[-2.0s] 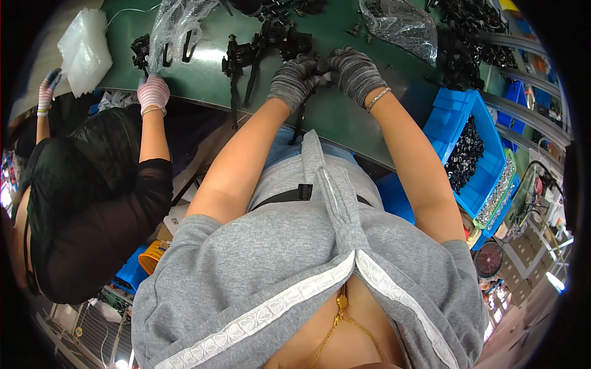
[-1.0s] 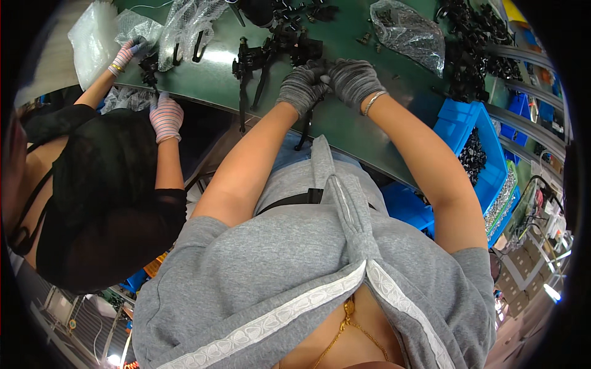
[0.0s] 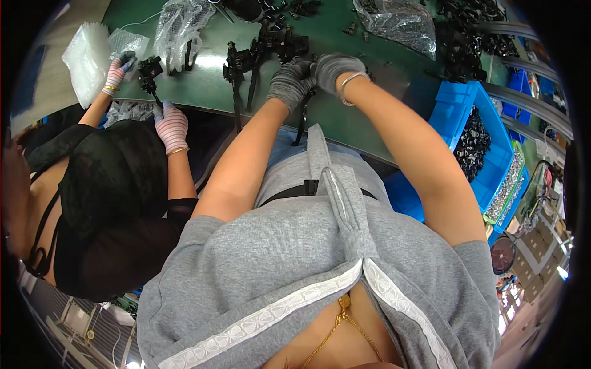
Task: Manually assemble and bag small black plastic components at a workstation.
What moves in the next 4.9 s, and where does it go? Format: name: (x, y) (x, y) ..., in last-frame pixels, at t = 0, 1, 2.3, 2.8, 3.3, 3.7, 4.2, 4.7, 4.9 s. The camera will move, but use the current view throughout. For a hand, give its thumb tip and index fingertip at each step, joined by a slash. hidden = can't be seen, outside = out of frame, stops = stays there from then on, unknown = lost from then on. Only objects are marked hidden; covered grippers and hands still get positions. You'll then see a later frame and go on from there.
left hand: (318, 78)/(316, 68) (315, 87)/(309, 73) (312, 88)/(311, 74) (316, 88)/(310, 75) (314, 86)/(308, 75) (317, 87)/(312, 77) (314, 82)/(307, 74) (299, 94)/(297, 76) (286, 83)/(277, 66)
right hand: (327, 76)/(322, 69) (323, 93)/(322, 82) (324, 86)/(335, 86) (317, 83)/(323, 76) (312, 80)/(324, 79) (320, 80)/(322, 71) (317, 80)/(322, 76) (315, 93)/(324, 72) (312, 87)/(321, 70)

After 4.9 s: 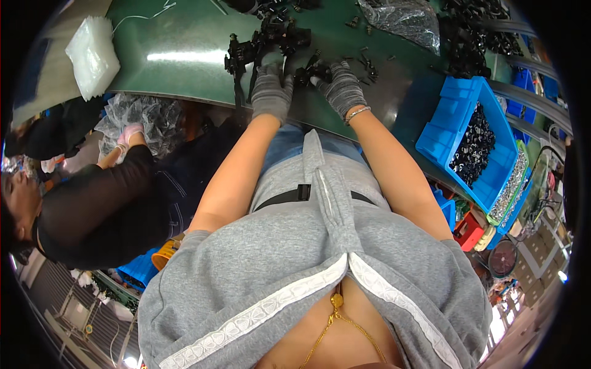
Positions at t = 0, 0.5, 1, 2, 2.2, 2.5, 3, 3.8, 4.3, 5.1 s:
black brake lever assembly: (295, 38) (293, 46) (289, 60) (294, 54) stops
left hand: (289, 77)/(281, 59) (288, 71)/(275, 56) (280, 88)/(269, 71) (293, 59)/(291, 48) (293, 59)/(291, 48) (293, 59)/(292, 48) (294, 60)/(293, 48) (295, 61)/(293, 48) (298, 61)/(294, 47) (297, 56)/(292, 37)
right hand: (315, 81)/(325, 65) (329, 27)/(329, 14) (312, 29)/(313, 25) (358, 68)/(355, 57) (351, 67)/(352, 59) (353, 67)/(351, 59) (310, 53)/(308, 44) (314, 61)/(312, 52) (313, 57)/(314, 48) (307, 59)/(307, 49)

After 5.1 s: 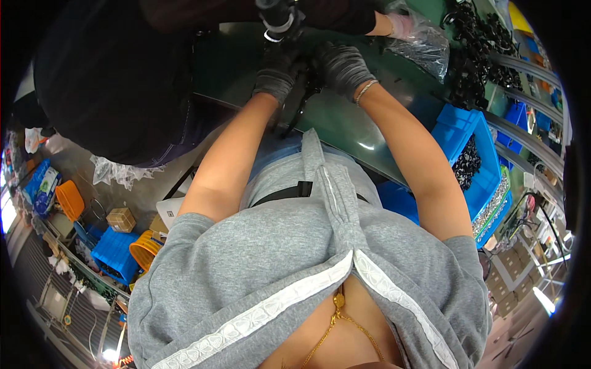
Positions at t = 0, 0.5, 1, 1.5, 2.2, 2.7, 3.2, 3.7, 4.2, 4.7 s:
black brake lever assembly: (315, 78) (315, 78) (315, 78) (315, 78) (315, 78) (315, 78) (315, 78) (315, 78) (308, 73) (269, 53)
black brake lever assembly: (301, 64) (300, 65) (298, 64) (300, 61) (295, 62) (302, 62) (294, 62) (299, 68) (292, 66) (258, 45)
black brake lever assembly: (289, 36) (289, 36) (289, 36) (289, 36) (289, 36) (289, 36) (289, 36) (289, 36) (263, 44) (267, 96)
left hand: (303, 63)/(302, 43) (298, 65)/(299, 53) (302, 64)/(298, 53) (299, 64)/(299, 50) (294, 62)/(296, 49) (298, 64)/(298, 54) (292, 62)/(294, 50) (279, 64)/(268, 41) (270, 62)/(252, 45) (276, 109)/(261, 88)
right hand: (314, 68)/(316, 57) (353, 66)/(356, 64) (332, 59)/(332, 48) (298, 62)/(303, 43) (304, 59)/(299, 51) (302, 46)/(312, 45) (294, 63)/(301, 58) (337, 79)/(338, 60) (304, 83)/(311, 53) (270, 52)/(282, 30)

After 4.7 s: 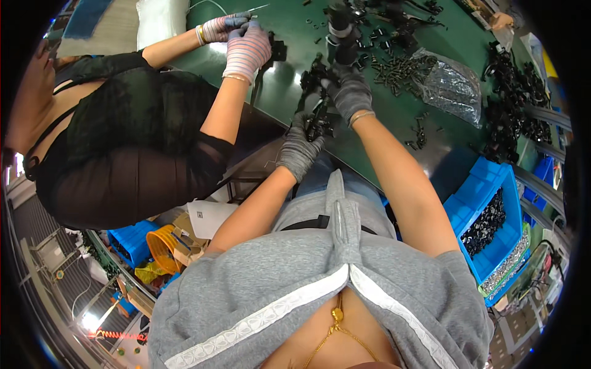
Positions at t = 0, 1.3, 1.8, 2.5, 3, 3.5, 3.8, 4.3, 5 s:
black brake lever assembly: (315, 76) (303, 70) stops
black brake lever assembly: (318, 125) (352, 108) (360, 109) (371, 112) (366, 111) (369, 112) (367, 111) (364, 110) (368, 112)
left hand: (323, 139)/(313, 117) (350, 118)/(349, 100) (358, 115)/(351, 101) unknown
right hand: (325, 84)/(338, 65) (357, 110)/(358, 106) (416, 117)/(418, 114) (381, 115)/(385, 109) (378, 115)/(375, 108) (375, 114)/(378, 111) (377, 115)/(380, 112) (372, 108)/(380, 113) (412, 103)/(420, 104)

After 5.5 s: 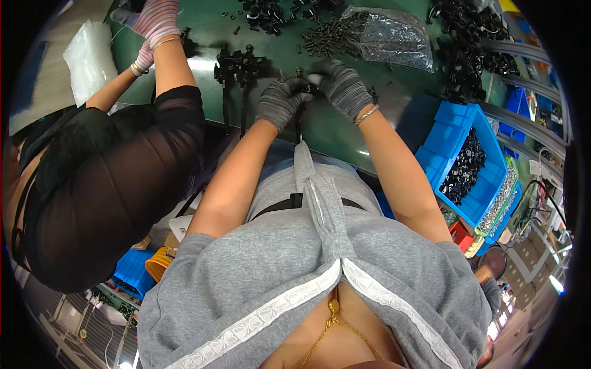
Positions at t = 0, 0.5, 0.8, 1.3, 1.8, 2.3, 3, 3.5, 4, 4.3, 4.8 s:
black brake lever assembly: (305, 88) (304, 88) (300, 89) (299, 87) (294, 90) (294, 91) (296, 97) (300, 96) (305, 92) (280, 79) (254, 62)
left hand: (310, 100)/(305, 86) (312, 99)/(309, 87) (307, 95)/(304, 85) (304, 97)/(302, 86) (309, 98)/(306, 84) (315, 92)/(311, 85) (301, 106)/(294, 91) (308, 124)/(300, 118) (322, 113)/(313, 104) (303, 104)/(300, 97) (289, 104)/(277, 86)
right hand: (313, 78)/(314, 70) (307, 91)/(305, 81) (305, 90)/(309, 84) (303, 84)/(313, 83) (311, 94)/(311, 88) (308, 82)/(319, 88) (309, 87)/(310, 77) (312, 84)/(313, 78) (316, 112)/(311, 93) (289, 93)/(290, 72) (332, 25)/(331, 16)

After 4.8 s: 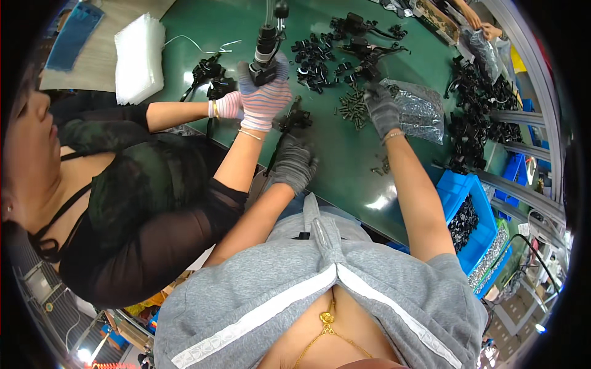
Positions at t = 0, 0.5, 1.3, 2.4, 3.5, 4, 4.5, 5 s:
black brake lever assembly: (368, 71) (368, 71) (345, 45) (301, 141) (308, 132) (306, 136) (308, 139) (313, 140)
black brake lever assembly: (362, 50) (362, 50) (350, 37) (327, 139) (332, 139) (331, 147) stops
black brake lever assembly: (352, 26) (352, 26) (344, 24) (349, 139) (356, 146) (356, 151) (356, 151) (363, 159)
left hand: (314, 159)/(307, 141) (324, 157)/(323, 150) (323, 161)/(326, 151) (310, 147)/(293, 128) (303, 141)/(302, 119) (307, 149)/(307, 124) (308, 152)/(303, 128) (365, 172)/(363, 166)
right hand: (363, 93)/(364, 85) (389, 60)/(378, 39) (378, 57)/(373, 43) (326, 177)/(332, 169) (334, 146)/(335, 131) (328, 89)/(329, 74) (360, 129)/(363, 115) (361, 151)/(363, 139)

